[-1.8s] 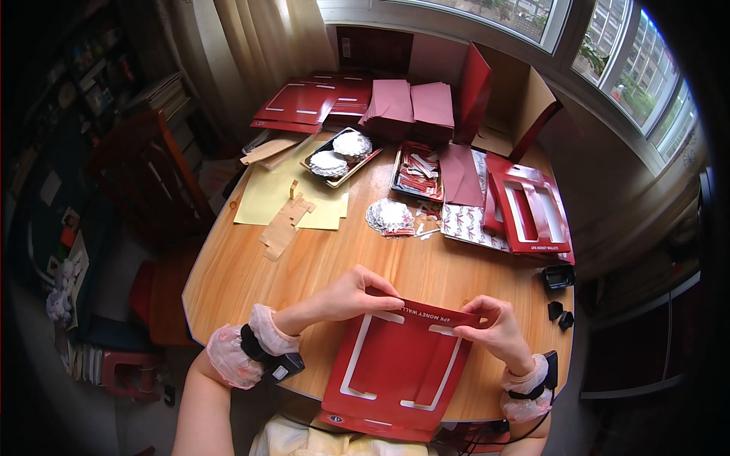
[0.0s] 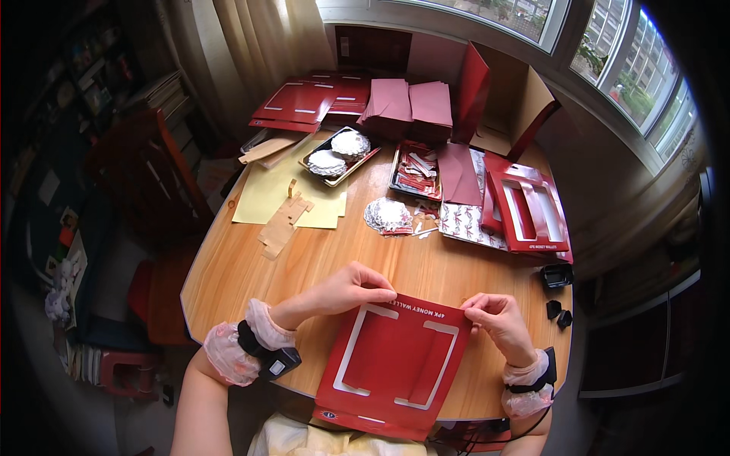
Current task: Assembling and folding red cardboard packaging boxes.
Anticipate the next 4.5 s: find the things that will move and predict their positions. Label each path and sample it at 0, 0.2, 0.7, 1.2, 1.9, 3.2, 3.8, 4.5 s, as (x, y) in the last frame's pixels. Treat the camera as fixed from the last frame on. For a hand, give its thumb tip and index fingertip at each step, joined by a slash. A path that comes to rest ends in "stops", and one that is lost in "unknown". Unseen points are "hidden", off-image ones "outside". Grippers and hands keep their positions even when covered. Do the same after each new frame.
red cardboard money wallet box: (392, 363) (391, 363) (391, 375) (402, 382) (406, 371) (399, 320) (400, 324) (421, 334)
left hand: (392, 297)/(395, 300) (391, 298)/(393, 301) (402, 313)/(402, 315) (409, 321)/(408, 323) (402, 304)/(407, 301) (369, 245)/(383, 249) (363, 244)/(385, 251) (366, 268)/(389, 258)
right hand: (469, 311)/(469, 314) (467, 310)/(464, 314) (444, 324)/(442, 329) (442, 335)/(441, 337) (456, 326)/(453, 329) (478, 307)/(492, 288) (484, 305)/(487, 291) (491, 332)/(498, 314)

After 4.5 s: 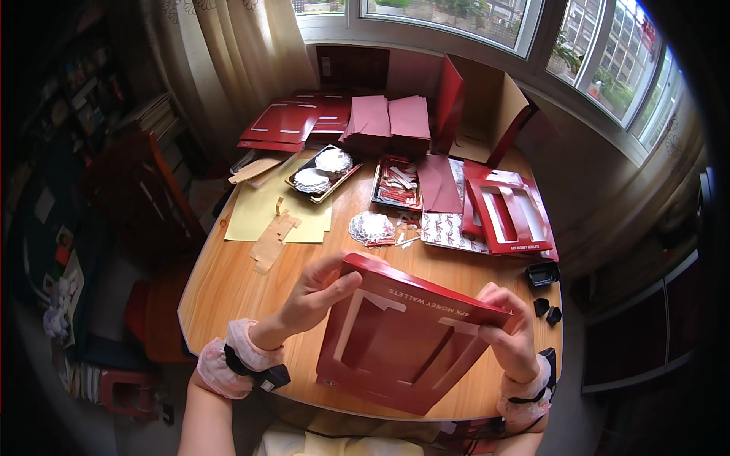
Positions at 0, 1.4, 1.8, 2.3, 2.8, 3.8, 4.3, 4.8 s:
red cardboard money wallet box: (406, 336) (405, 339) (406, 336) (406, 335) (411, 346) (384, 346) (381, 354) (383, 353)
left hand: (350, 277)/(372, 266) (358, 272)/(372, 268) (357, 262)/(374, 263) (363, 275)/(374, 259) (369, 273)/(370, 285) (361, 261)/(362, 274) (367, 269)/(365, 279) (386, 294)/(384, 285)
right hand: (475, 331)/(480, 313) (480, 303)/(494, 291) (482, 297)/(488, 292) (485, 291)/(489, 288) (486, 292)/(488, 290) (450, 314)/(454, 300) (445, 327)/(454, 315) (447, 328)/(457, 315)

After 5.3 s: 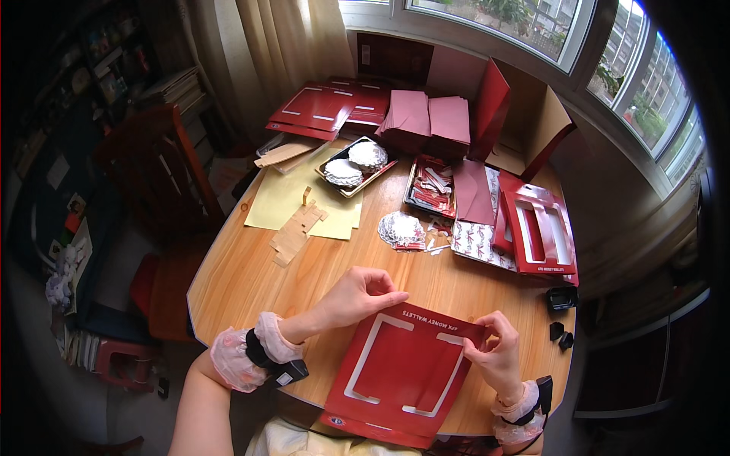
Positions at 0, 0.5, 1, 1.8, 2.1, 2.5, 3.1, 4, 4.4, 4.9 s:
red cardboard money wallet box: (403, 370) (410, 383) (410, 378) (410, 384) (410, 383) (412, 384) (412, 387) stops
left hand: (401, 297)/(395, 299) (396, 316)/(390, 320) (393, 312)/(391, 325) (391, 321)/(389, 333) (396, 319)/(393, 334) (397, 321)/(394, 334) (398, 320)/(390, 334) (392, 318)/(383, 328) (388, 327)/(377, 333) (389, 330)/(377, 336)
right hand: (465, 341)/(476, 328) (463, 345)/(472, 331) (462, 340)/(469, 319) (462, 346)/(458, 325) (461, 339)/(452, 321) (466, 345)/(441, 330) (403, 343)/(404, 329) (411, 342)/(406, 323) (406, 347)/(401, 329) (404, 345)/(404, 332)

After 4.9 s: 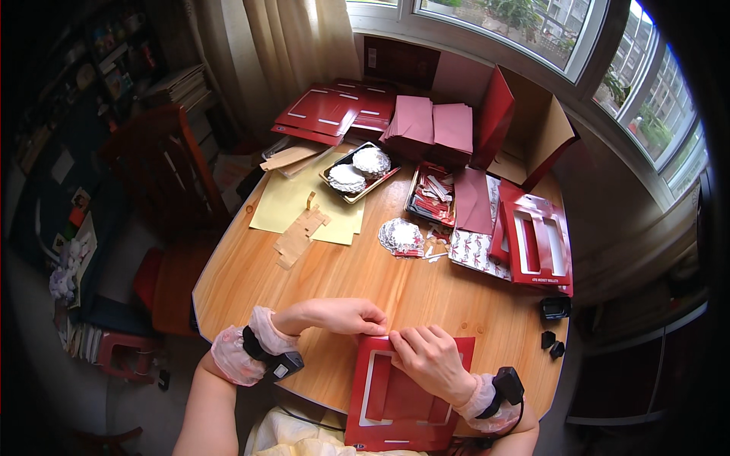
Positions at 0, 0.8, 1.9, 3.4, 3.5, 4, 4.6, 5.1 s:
red cardboard money wallet box: (407, 391) (411, 389) (411, 386) (396, 380) (396, 380) (393, 389) (389, 392) (386, 393)
left hand: (386, 333)/(375, 337) (386, 345)/(391, 329) (399, 337)/(405, 324) (396, 328)/(409, 315) (395, 328)/(409, 316) (396, 348)/(416, 336) (396, 356)/(421, 345) (393, 358)/(417, 348)
right hand: (400, 348)/(400, 335) (405, 348)/(410, 334) (414, 341)/(416, 329) (443, 346)/(443, 329) (441, 346)/(443, 330) (437, 361)/(435, 344) (430, 367)/(431, 349) (428, 369)/(431, 356)

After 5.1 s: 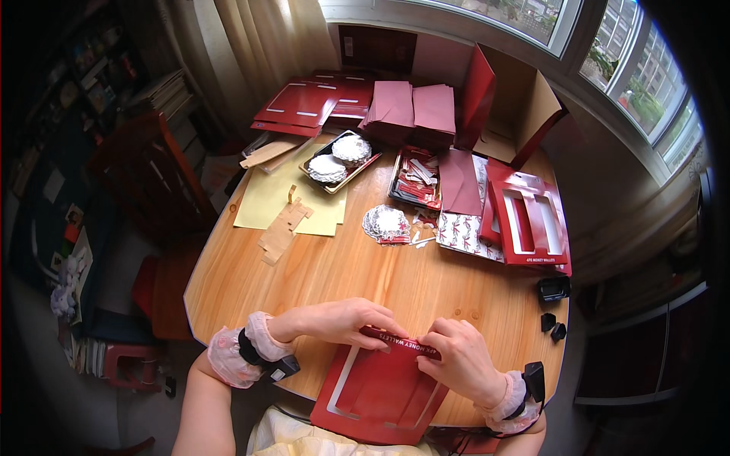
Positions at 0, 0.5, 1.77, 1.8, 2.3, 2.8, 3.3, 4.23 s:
red cardboard money wallet box: (381, 385) (381, 385) (379, 375) (378, 376) (371, 382) (370, 383) (367, 383) (364, 377)
left hand: (385, 349)/(410, 338) (387, 350)/(414, 341) (380, 332)/(404, 320) (379, 333)/(404, 321) (371, 346)/(403, 337) (379, 349)/(407, 340) (390, 345)/(400, 336) (389, 328)/(396, 323)
right hand: (423, 359)/(425, 346) (423, 361)/(427, 349) (440, 349)/(452, 339) (439, 351)/(452, 341) (432, 361)/(443, 353) (431, 360)/(440, 353) (427, 357)/(434, 348) (426, 332)/(426, 332)

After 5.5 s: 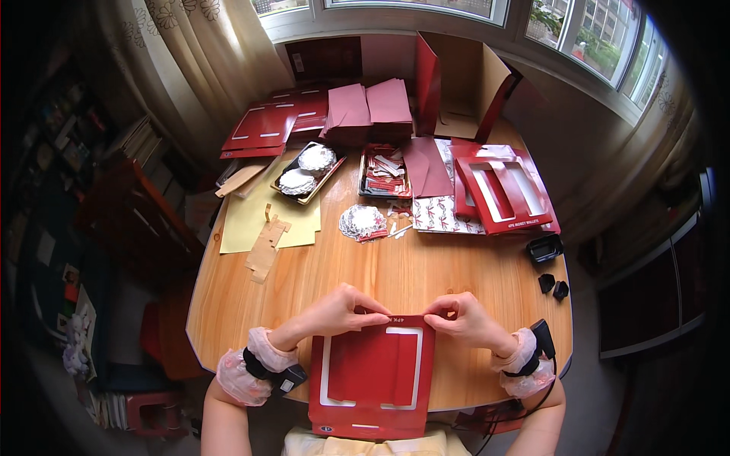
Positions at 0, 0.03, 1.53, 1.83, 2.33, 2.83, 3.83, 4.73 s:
red cardboard money wallet box: (371, 374) (371, 374) (383, 356) (385, 355) (401, 338) (399, 337) (385, 365) (371, 379)
left hand: (385, 321)/(388, 317) (384, 320)/(388, 316) (359, 297)/(365, 291) (359, 297)/(366, 291) (351, 284)/(356, 275) (350, 276)/(354, 273) (377, 307)/(378, 304) (399, 316)/(399, 313)
right hand: (425, 319)/(423, 320) (426, 318)/(423, 319) (443, 295)/(442, 296) (444, 293)/(444, 293) (460, 276)/(459, 276) (458, 274)/(458, 276) (436, 298)/(436, 299) (416, 313)/(411, 315)

